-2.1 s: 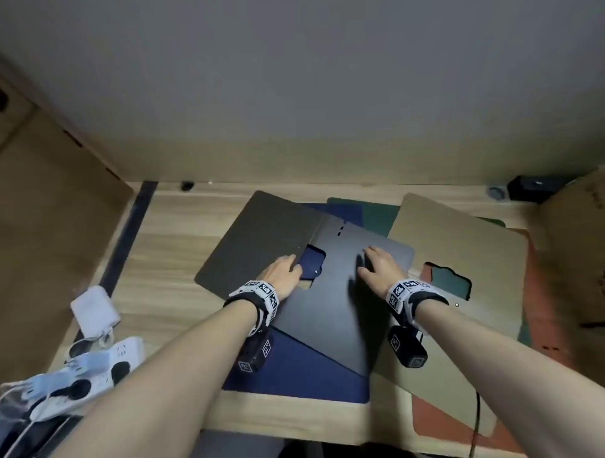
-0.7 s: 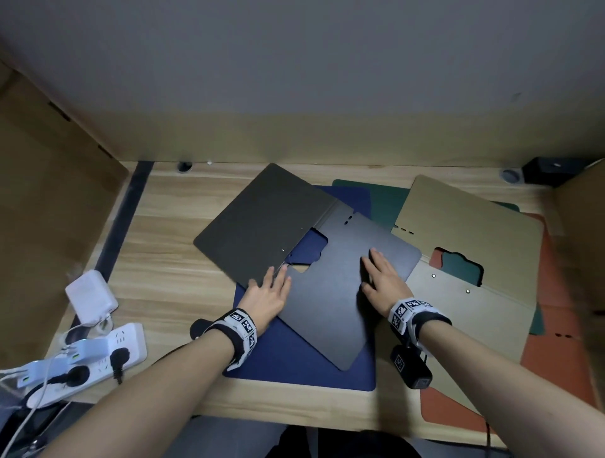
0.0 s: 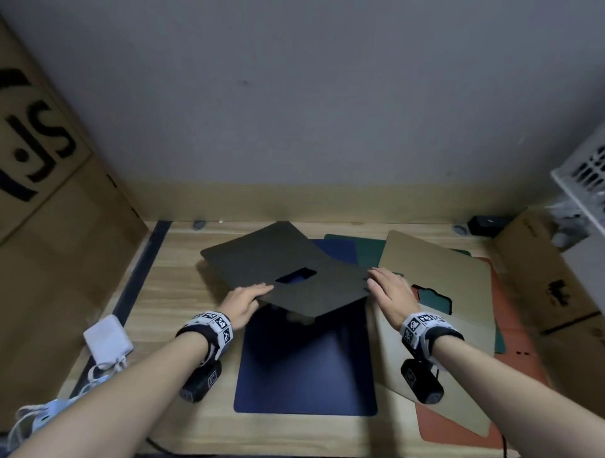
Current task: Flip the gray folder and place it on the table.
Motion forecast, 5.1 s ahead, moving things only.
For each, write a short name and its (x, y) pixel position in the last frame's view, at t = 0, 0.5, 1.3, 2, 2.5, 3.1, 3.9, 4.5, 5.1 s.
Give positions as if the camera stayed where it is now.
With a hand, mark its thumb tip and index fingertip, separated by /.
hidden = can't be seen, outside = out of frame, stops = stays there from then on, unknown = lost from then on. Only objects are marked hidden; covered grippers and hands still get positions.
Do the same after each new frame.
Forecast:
gray folder: (293, 266) (311, 179) (329, 265) (319, 304) (317, 309) (369, 324) (392, 312) (333, 297) (194, 280)
left hand: (248, 302)/(270, 285) (242, 188)/(246, 192) (235, 239)/(237, 249) (246, 327)/(233, 331) (247, 321)/(243, 316) (324, 278)/(322, 295) (342, 335)/(324, 325) (303, 319)/(299, 307) (186, 305)/(186, 293)
right hand: (371, 282)/(369, 271) (388, 198)/(399, 191) (370, 207)/(371, 209) (338, 278)/(335, 264) (341, 364)/(348, 315) (379, 318)/(384, 306) (407, 331)/(409, 322) (363, 317)/(377, 304) (245, 302)/(257, 287)

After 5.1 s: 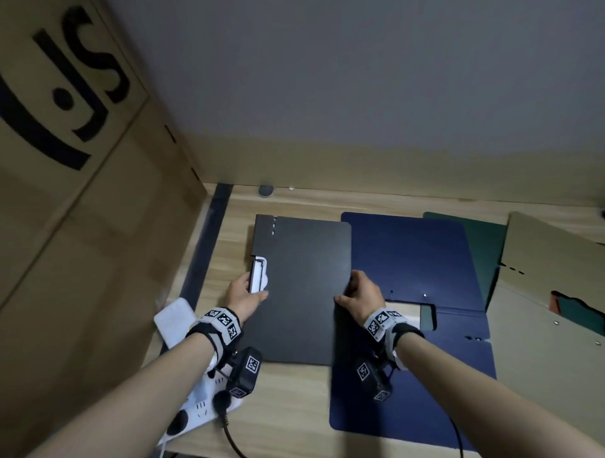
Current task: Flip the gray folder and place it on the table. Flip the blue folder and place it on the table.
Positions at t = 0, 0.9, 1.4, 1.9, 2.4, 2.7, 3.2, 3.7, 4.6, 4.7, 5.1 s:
gray folder: (301, 288) (288, 285) stops
blue folder: (416, 307) (406, 323) (431, 336) (518, 286) (598, 254) (469, 304) (418, 316) (404, 310) (496, 328) (509, 330) (488, 319)
left hand: (265, 296)/(263, 279) (337, 290)/(330, 280) (369, 292)/(362, 285) (464, 217)/(465, 203) (511, 246)/(530, 242) (451, 333)/(470, 323) (405, 376)/(414, 378) (305, 312)/(291, 293) (483, 289)/(449, 299) (505, 289)/(478, 304) (428, 330)/(421, 326)
right hand: (335, 298)/(347, 278) (424, 311)/(429, 295) (472, 347)/(481, 328) (571, 252)/(602, 203) outside/(599, 246) (531, 344)/(511, 317) (467, 395)/(470, 366) (435, 371)/(438, 322) (485, 340)/(483, 318) (514, 330)/(506, 317) (532, 339)/(532, 333)

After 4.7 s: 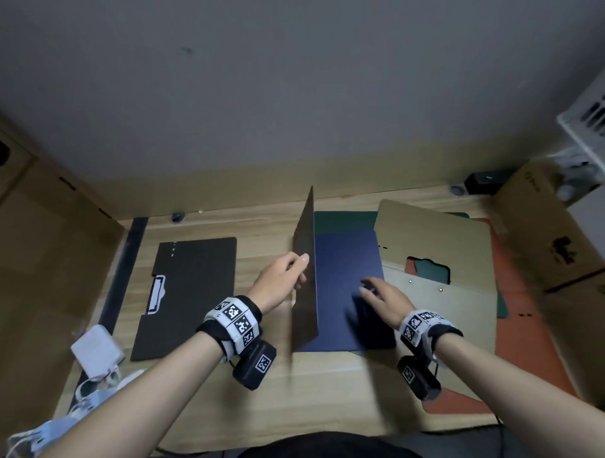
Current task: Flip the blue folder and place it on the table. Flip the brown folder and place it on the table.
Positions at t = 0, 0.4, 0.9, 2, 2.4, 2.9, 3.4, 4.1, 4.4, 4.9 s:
blue folder: (336, 288) (342, 287) (335, 289) (201, 294) (230, 291) (258, 291) (245, 288) stops
brown folder: (437, 283) (437, 283) (437, 283) (437, 283) (437, 283) (437, 283) (425, 287) (417, 290) (392, 287) (366, 297)
left hand: (308, 256)/(306, 273) (301, 305)/(299, 304) (302, 317)/(298, 316) (166, 322)/(139, 300) (190, 322)/(175, 294) (222, 319)/(207, 297) (288, 286)/(285, 273) (303, 324)/(312, 311) (314, 316)/(324, 278) (294, 332)/(331, 293)
right hand: (360, 290)/(362, 282) (381, 295)/(383, 291) (365, 307)/(378, 299) (216, 307)/(234, 289) (250, 309)/(266, 292) (280, 308)/(295, 290) (397, 279)/(406, 277) (384, 270)/(396, 277) (375, 305)/(389, 298) (367, 326)/(365, 295)

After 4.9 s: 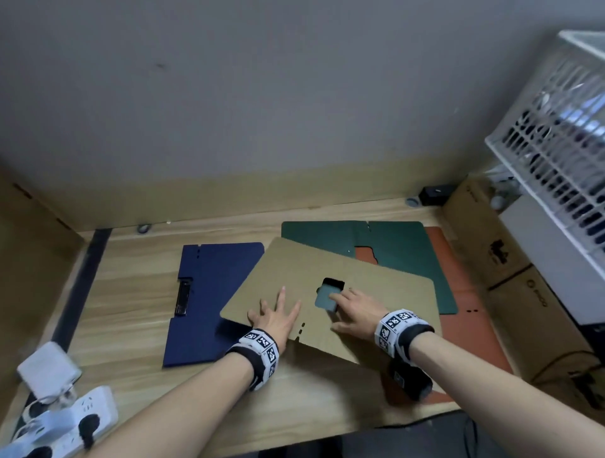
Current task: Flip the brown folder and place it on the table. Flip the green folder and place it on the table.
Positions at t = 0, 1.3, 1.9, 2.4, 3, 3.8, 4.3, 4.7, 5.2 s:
brown folder: (333, 300) (327, 287) (301, 311) (293, 298) (333, 298) (321, 303) (233, 291) (224, 300) (222, 308)
left hand: (263, 336)/(299, 296) (253, 236)/(235, 225) (222, 312)/(221, 303) (229, 266)/(232, 265) (310, 290)/(316, 288) (297, 309)/(288, 304) (197, 308)/(191, 299) (195, 318)/(188, 308) (254, 300)/(248, 281)
right hand: (333, 325)/(331, 296) (339, 223)/(338, 229) (306, 251)/(306, 240) (322, 281)/(321, 267) (364, 263)/(363, 287) (352, 297)/(363, 292) (261, 295)/(273, 284) (259, 300)/(268, 283) (343, 317)/(353, 285)

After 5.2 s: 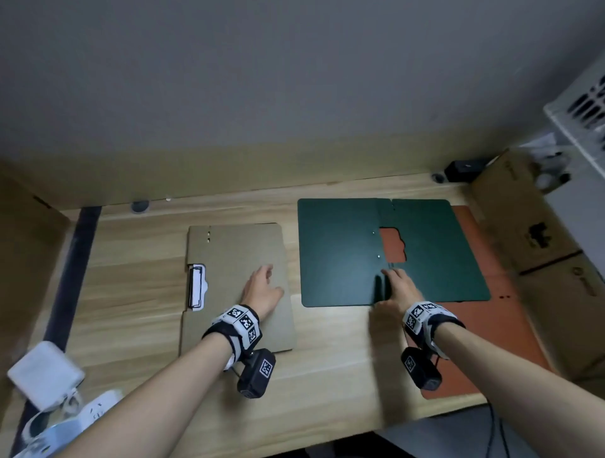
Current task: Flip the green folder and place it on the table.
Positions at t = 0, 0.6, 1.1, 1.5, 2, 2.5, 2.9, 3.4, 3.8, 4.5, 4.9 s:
green folder: (389, 250) (378, 252) (390, 226) (359, 168) (348, 188) (305, 258) (310, 311) (328, 311) (331, 308) (332, 305) (329, 299)
left hand: (279, 291)/(269, 268) (325, 286)/(322, 291) (335, 232)/(333, 234) (329, 184)/(327, 190) (304, 198)/(300, 215) (300, 181)/(294, 187) (341, 237)/(335, 238) (253, 275)/(246, 260) (252, 291)/(233, 285) (245, 303)/(242, 309) (259, 303)/(269, 263)
right hand: (375, 307)/(384, 271) (392, 309)/(400, 269) (417, 259)/(403, 235) (450, 154)/(444, 160) (468, 139)/(456, 160) (420, 198)/(443, 177) (366, 246)/(376, 232) (357, 249)/(368, 234) (359, 259)/(367, 237) (348, 342)/(359, 298) (356, 309)/(362, 285)

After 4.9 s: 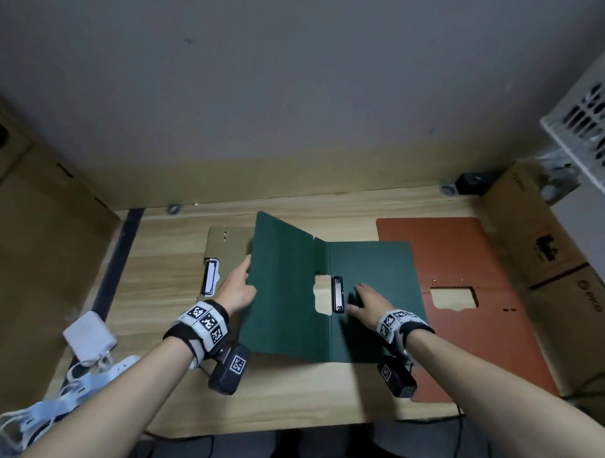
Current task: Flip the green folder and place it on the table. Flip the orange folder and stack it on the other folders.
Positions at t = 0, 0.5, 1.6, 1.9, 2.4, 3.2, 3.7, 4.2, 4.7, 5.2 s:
green folder: (326, 297) (385, 298) (354, 296) (295, 288) (246, 285) stops
orange folder: (458, 297) (458, 297) (458, 297) (458, 297) (458, 297) (458, 297) (454, 295) (422, 296) (398, 288) (374, 151)
left hand: (253, 289)/(265, 256) (356, 257)/(361, 258) (323, 319)/(312, 304) (263, 310)/(253, 300) (208, 308)/(200, 295) (280, 281)/(281, 267) (306, 299)/(311, 288) (345, 310)/(347, 313) (339, 295)/(331, 279) (335, 129)/(336, 109)
right hand: (346, 306)/(356, 286) (413, 244)/(406, 249) (381, 303)/(395, 298) (323, 290)/(339, 279) (272, 294)/(290, 277) (379, 299)/(403, 286) (387, 296)/(430, 277) (368, 322)/(395, 286) (367, 319)/(381, 287) (392, 167)/(401, 133)

